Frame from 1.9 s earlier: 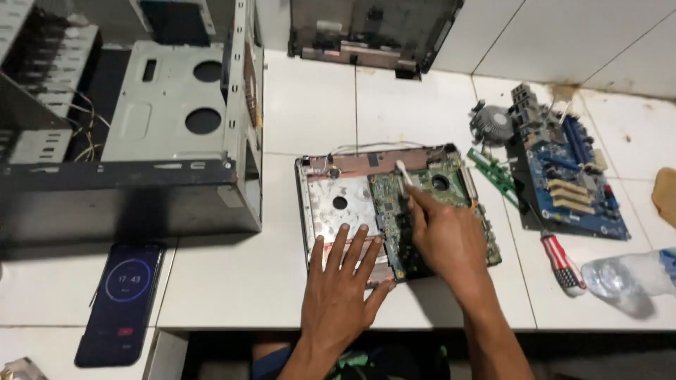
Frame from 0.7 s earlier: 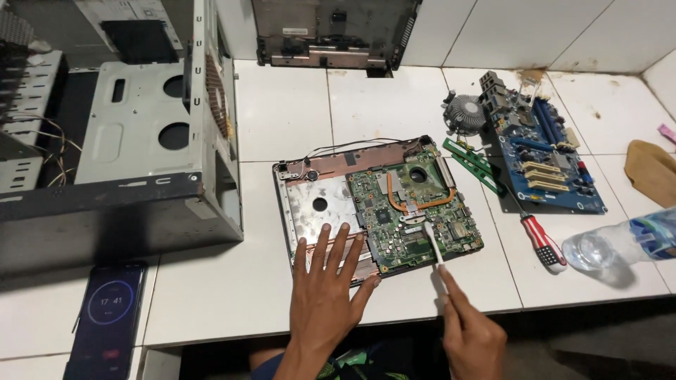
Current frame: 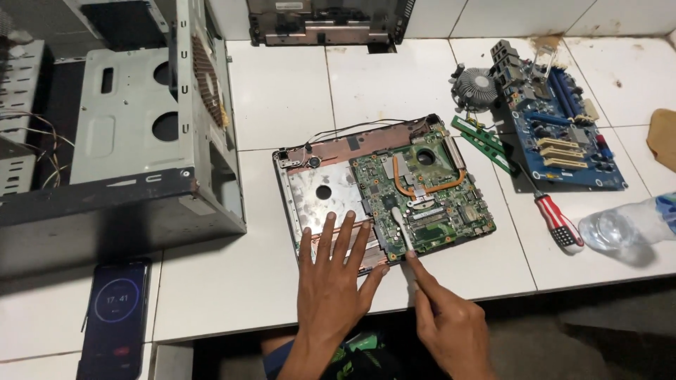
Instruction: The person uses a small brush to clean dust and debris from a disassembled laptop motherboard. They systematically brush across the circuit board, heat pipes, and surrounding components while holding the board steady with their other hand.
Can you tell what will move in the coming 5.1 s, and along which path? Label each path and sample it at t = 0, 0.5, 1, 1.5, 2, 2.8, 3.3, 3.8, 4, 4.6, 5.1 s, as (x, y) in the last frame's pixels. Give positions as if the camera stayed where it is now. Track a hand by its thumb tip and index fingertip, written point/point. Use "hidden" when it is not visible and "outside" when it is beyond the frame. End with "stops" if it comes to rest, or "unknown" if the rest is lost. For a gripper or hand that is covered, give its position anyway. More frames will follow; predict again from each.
white and purple toothbrush: (407, 236) (402, 257) (384, 220) (391, 231) (389, 181) (393, 164) (357, 184) (350, 204) (413, 232) (476, 243) (471, 246)
left hand: (386, 264)/(369, 222) (388, 265)/(368, 224) (387, 265)/(367, 223) (387, 264)/(368, 223) (388, 266)/(368, 224) (387, 266)/(369, 223) (373, 277)/(363, 231) (369, 276)/(364, 233) (389, 268)/(370, 223) stops
right hand: (421, 291)/(412, 255) (426, 309)/(415, 275) (402, 265)/(393, 231) (405, 275)/(396, 237) (400, 217)/(392, 185) (402, 194)/(392, 168) (367, 211)/(354, 184) (366, 238)/(350, 206) (429, 290)/(419, 246) (494, 293)/(489, 258) (489, 297)/(482, 259)

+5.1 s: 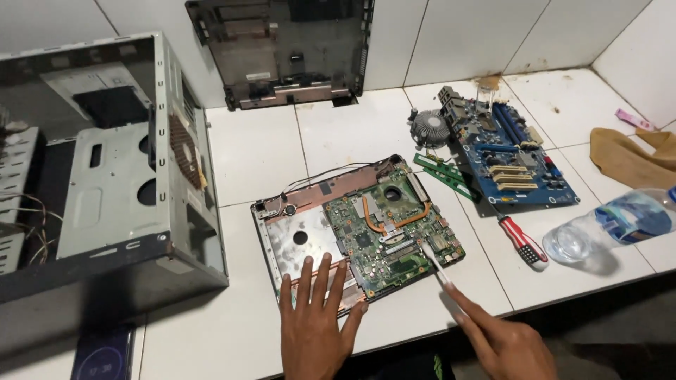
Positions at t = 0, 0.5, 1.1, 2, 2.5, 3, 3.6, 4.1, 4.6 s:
white and purple toothbrush: (440, 272) (456, 261) (448, 274) (455, 270) (416, 272) (407, 277) (365, 275) (355, 264) (356, 280)
open laptop base with green motherboard: (356, 233) (356, 233) (359, 229) (348, 214) (345, 214) (341, 215) (341, 213) (344, 216) (347, 220)
left hand: (364, 302)/(344, 262) (366, 301)/(347, 260) (368, 304)/(353, 261) (359, 282)/(350, 248) (347, 280)/(343, 249) (343, 280)/(338, 249) (338, 275)/(327, 247) (339, 277)/(327, 246) (348, 281)/(336, 254)
right hand: (464, 321)/(452, 285) (464, 307)/(460, 275) (475, 320)/(463, 286) (481, 280)/(472, 269) (445, 285)/(431, 269) (440, 291)/(421, 274) (386, 318)/(371, 277) (368, 316)/(362, 267) (376, 320)/(366, 290)

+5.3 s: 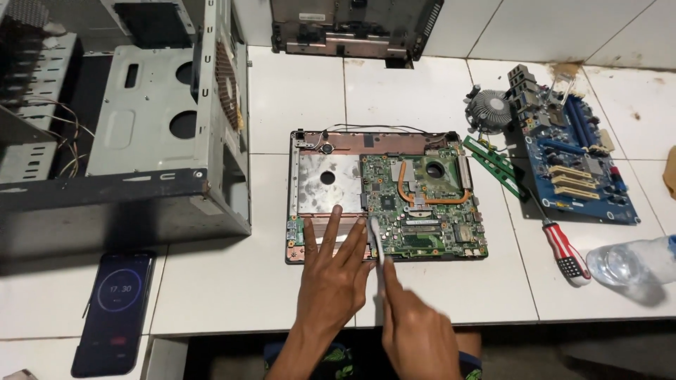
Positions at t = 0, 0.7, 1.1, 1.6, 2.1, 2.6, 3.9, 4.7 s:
white and purple toothbrush: (381, 253) (379, 200) (389, 184) (399, 162) (401, 155) (395, 217) (411, 246) (396, 264)
right hand: (384, 300)/(387, 257) (385, 236)/(383, 206) (395, 221)/(388, 190) (407, 186)/(400, 166) (408, 179)/(401, 163) (400, 263)/(394, 225) (423, 291)/(416, 258) (423, 305)/(404, 271)

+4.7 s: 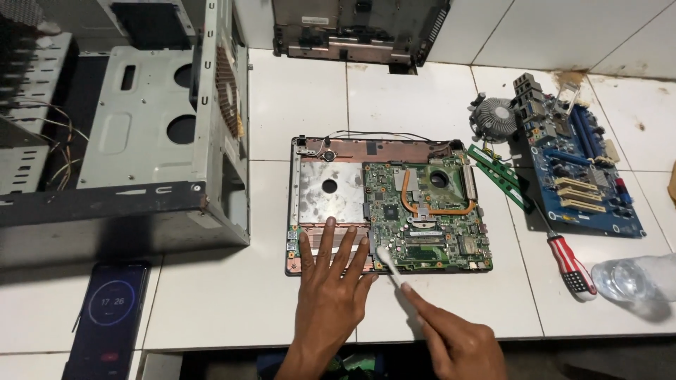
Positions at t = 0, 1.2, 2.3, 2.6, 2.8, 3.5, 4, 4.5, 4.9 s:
white and purple toothbrush: (398, 279) (388, 261) (396, 182) (401, 175) (404, 172) (404, 171) (435, 250) (480, 270) (462, 265)
right hand: (426, 322)/(406, 286) (406, 313)/(396, 271) (405, 219)/(399, 188) (409, 202)/(404, 182) (412, 192)/(405, 182) (410, 199)/(403, 189) (448, 294)/(442, 258) (524, 323)/(497, 280) (497, 310)/(476, 272)

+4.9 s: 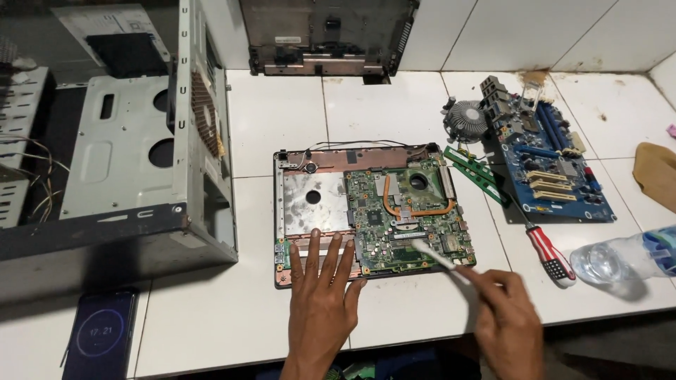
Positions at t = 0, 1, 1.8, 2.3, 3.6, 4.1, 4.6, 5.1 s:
white and purple toothbrush: (446, 263) (393, 263) (387, 263) (381, 261) (440, 264) (403, 261) (398, 259) (425, 273)
right hand: (484, 303)/(459, 268) (404, 305)/(397, 272) (397, 313)/(390, 274) (397, 305)/(386, 270) (459, 298)/(451, 272) (432, 300)/(414, 268) (426, 300)/(409, 266) (457, 319)/(437, 288)

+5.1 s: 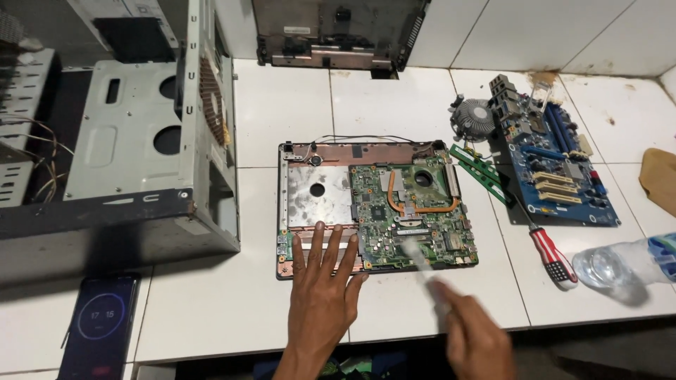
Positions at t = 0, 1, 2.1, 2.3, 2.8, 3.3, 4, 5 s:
white and purple toothbrush: (427, 269) (410, 253) (410, 249) (405, 249) (408, 258) (392, 250) (425, 240) (444, 251)
right hand: (456, 316)/(438, 285) (439, 295)/(420, 260) (435, 289)/(419, 255) (435, 289)/(416, 254) (440, 301)/(420, 266) (413, 291)/(399, 256) (448, 282)/(434, 249) (495, 285)/(462, 254)

